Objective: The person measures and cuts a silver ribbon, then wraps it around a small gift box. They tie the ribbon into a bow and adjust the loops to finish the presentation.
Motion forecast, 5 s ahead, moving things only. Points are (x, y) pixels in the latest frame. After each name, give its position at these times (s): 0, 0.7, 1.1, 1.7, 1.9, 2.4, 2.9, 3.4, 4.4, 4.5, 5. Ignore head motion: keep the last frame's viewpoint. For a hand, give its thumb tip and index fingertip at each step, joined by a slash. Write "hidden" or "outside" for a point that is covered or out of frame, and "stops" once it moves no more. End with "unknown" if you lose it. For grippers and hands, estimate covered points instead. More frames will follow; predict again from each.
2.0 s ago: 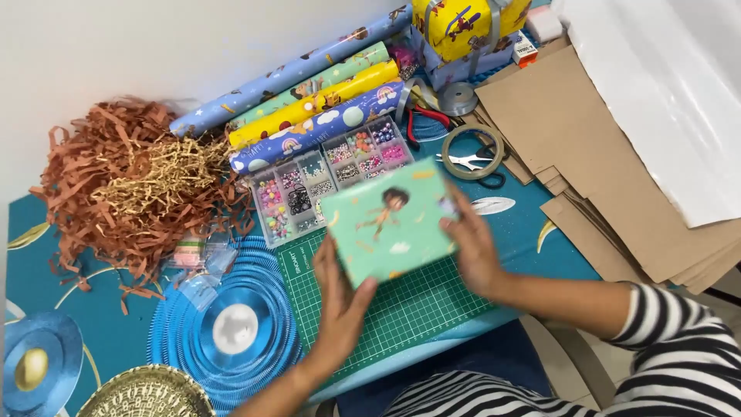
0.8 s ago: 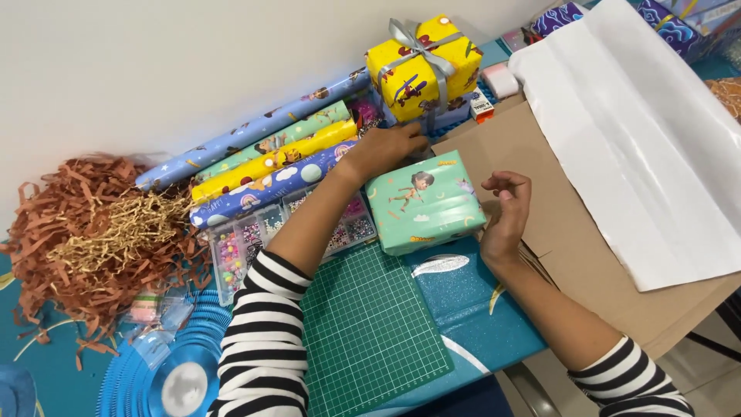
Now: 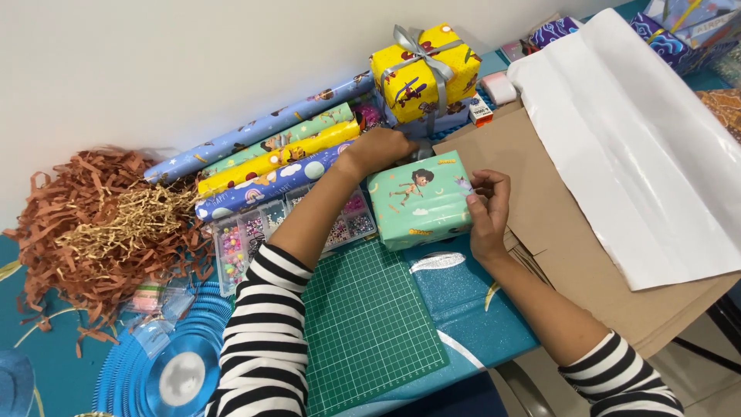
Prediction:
mint green wrapped gift box: (421, 199) (421, 188) (422, 170) stops
silver ribbon spool: (419, 149) (295, 278) (322, 323) (353, 285) (369, 270) (383, 276) (387, 277) (382, 276) (382, 272) (371, 277) (366, 278)
left hand: (405, 155)/(406, 153) (288, 295)/(290, 286) (307, 341)/(320, 333) (242, 322)/(252, 323) (236, 321)/(242, 325) (205, 323)/(216, 325) (194, 335)/(196, 331) (208, 342)/(203, 347) (273, 307)/(266, 287) (312, 311)/(322, 283) (337, 292)/(339, 290)
right hand: (469, 197)/(477, 175) (429, 215)/(446, 184) (380, 269)/(374, 254) (360, 275)/(346, 263) (371, 267)/(361, 253) (376, 272)/(361, 263) (387, 307)/(375, 265) (398, 301)/(359, 261) (384, 270)/(375, 261) (371, 277)/(362, 268) (377, 278)/(370, 265)

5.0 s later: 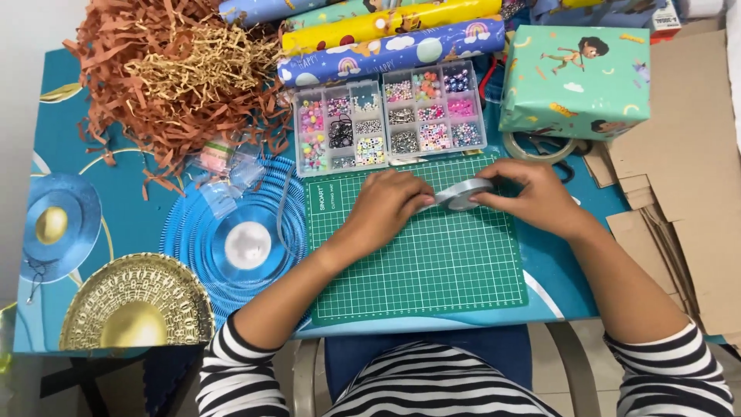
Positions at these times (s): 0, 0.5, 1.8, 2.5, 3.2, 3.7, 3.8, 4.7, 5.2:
silver ribbon spool: (467, 195) (526, 177) (557, 173) (522, 186) (545, 187) (565, 181) (562, 186) (572, 203) (559, 203)
left hand: (432, 202)/(430, 200) (346, 210)/(341, 208) (281, 201)/(293, 204) (468, 231)/(467, 196) (411, 187)/(412, 195) (344, 202)/(346, 204) (336, 204)/(335, 204) (302, 204)/(296, 207) (294, 199)/(296, 193)
right hand: (478, 197)/(475, 182) (529, 181)/(520, 166) (574, 177)/(527, 174) (525, 182)/(491, 188) (545, 190)/(538, 173) (557, 187)/(547, 152) (555, 195)/(542, 175) (563, 206)/(544, 184) (530, 202)/(519, 197)

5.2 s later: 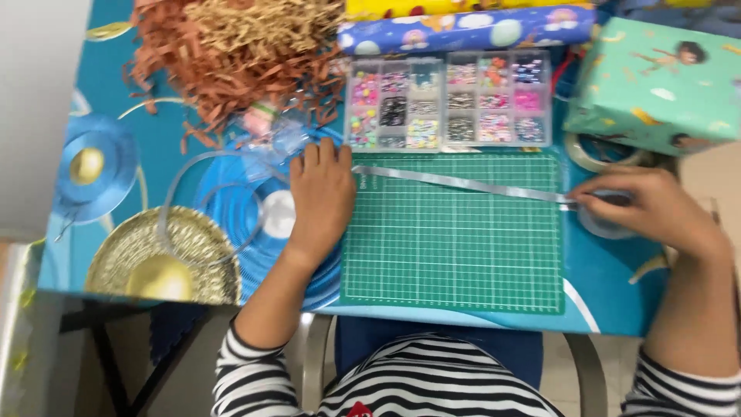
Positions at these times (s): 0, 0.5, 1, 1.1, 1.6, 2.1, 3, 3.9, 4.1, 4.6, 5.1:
silver ribbon spool: (610, 211) (571, 201) (560, 188) (557, 193) (553, 206) stops
black-handled scissors: hidden hidden hidden hidden hidden (629, 172) (671, 241) (495, 232) (495, 232) (493, 233) (623, 213)
left hand: (339, 169)/(342, 164) (540, 200)/(539, 202) (468, 186)/(468, 183) (449, 178)/(447, 179) (449, 180)/(447, 194) (449, 196)/(453, 200) (454, 196)/(454, 209) (453, 206)/(460, 212) (454, 205)/(460, 212) (453, 207)/(459, 213) (449, 185)/(451, 198)
right hand: (583, 205)/(570, 199) (542, 216)/(539, 198) (573, 195)/(566, 172) (570, 195)/(563, 175) (546, 195)/(542, 172) (621, 177)/(643, 157) (674, 270)/(680, 230) (502, 221)/(470, 238) (501, 222)/(472, 242) (484, 233)/(476, 248) (619, 241)/(623, 196)

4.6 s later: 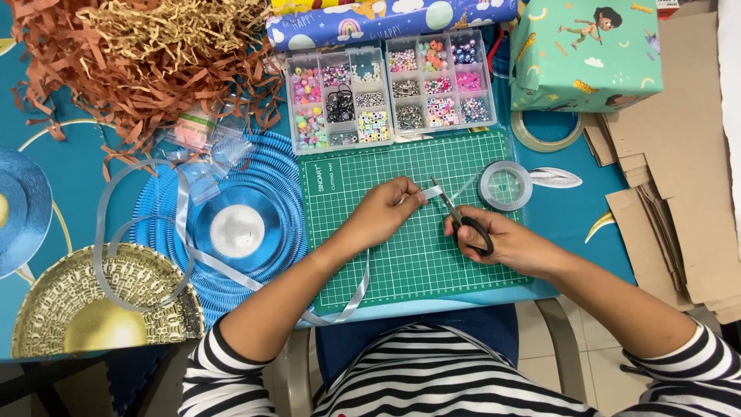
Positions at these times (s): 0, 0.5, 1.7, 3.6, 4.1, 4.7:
cut length of silver ribbon: (237, 276) (235, 277) (235, 275) (419, 201) (414, 202) (414, 196)
black-handled scissors: (460, 219) (576, 181) hidden (602, 189) stops
left hand: (418, 199)/(425, 204) (411, 178)/(416, 191) (427, 194)/(431, 171) (139, 235)/(132, 261) (191, 243)/(149, 225) (417, 271)/(412, 211)
right hand: (452, 221)/(446, 236) (575, 208)/(572, 165) (542, 155)/(544, 141) (665, 165)/(667, 169) (646, 165)/(665, 145) (579, 154)/(565, 132)

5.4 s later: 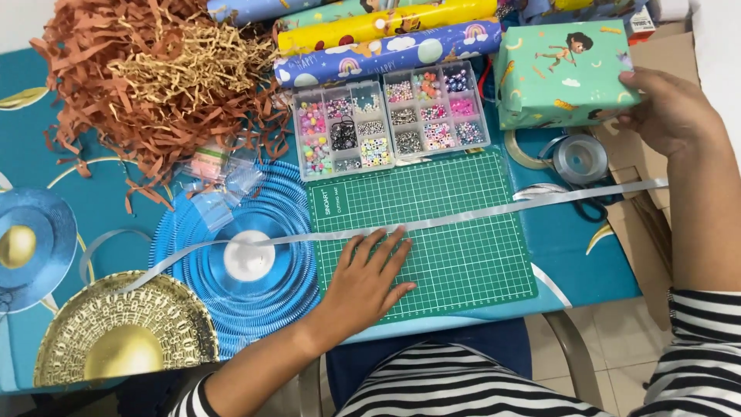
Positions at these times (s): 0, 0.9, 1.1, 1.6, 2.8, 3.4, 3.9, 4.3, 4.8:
mint green wrapped gift box: (567, 73) (428, 227) (409, 237) (400, 246) stops
cut length of silver ribbon: (399, 227) (352, 248) (345, 250) (343, 251) (473, 229) (478, 232) (464, 225) (371, 238) (390, 228)
left hand: (416, 286)/(410, 241) (321, 258)/(321, 252) (327, 271)/(334, 253) (321, 270)/(328, 253) (214, 285)/(272, 291) (420, 124)/(431, 95) (518, 154)/(538, 90) (501, 123)/(515, 132) (304, 100)/(313, 104)
right hand: (617, 73)/(620, 73) (450, 290)/(439, 309) (438, 308)/(423, 307) (455, 315)/(437, 309) (630, 186)/(575, 199) (559, 69)/(519, 83) (525, 70)/(516, 53) (516, 94)/(507, 111) (506, 395)/(521, 386)

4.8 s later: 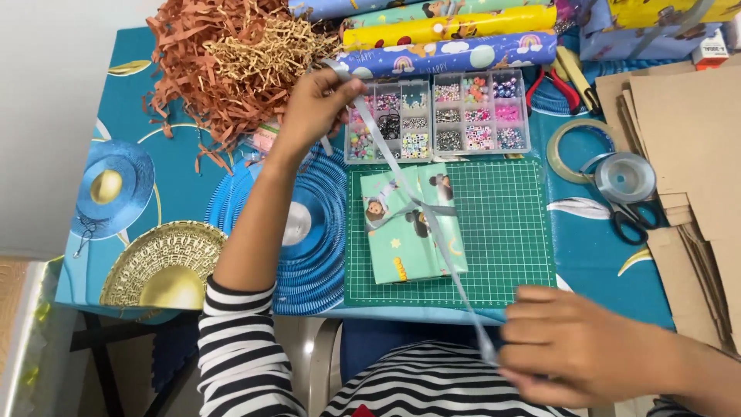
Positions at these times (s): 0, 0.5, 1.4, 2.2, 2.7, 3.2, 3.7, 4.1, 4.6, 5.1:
mint green wrapped gift box: (413, 224) (413, 224) (414, 222) (431, 226) (431, 230) (430, 228) (431, 230) (431, 229) (430, 230) (423, 235)
cut length of silver ribbon: (417, 206) (416, 226) (416, 216) (432, 221) (430, 225) (430, 221) (434, 223) (436, 225) (432, 230) (428, 231)
left hand: (358, 85)/(365, 91) (395, 179)/(408, 164) (407, 182)/(401, 176) (407, 183)/(398, 183) (403, 176)/(399, 184) (404, 176)/(397, 184) (399, 181)/(399, 181) (399, 175)/(398, 180) (397, 172)/(397, 178) (382, 189)/(381, 202)
right hand: (502, 373)/(519, 371) (458, 250)/(474, 241) (441, 290)/(445, 272) (464, 295)/(465, 283) (476, 300)/(469, 286) (471, 294)/(480, 298) (467, 289)/(479, 283) (470, 298)/(467, 290) (472, 300)/(473, 295) (469, 277)/(472, 275)

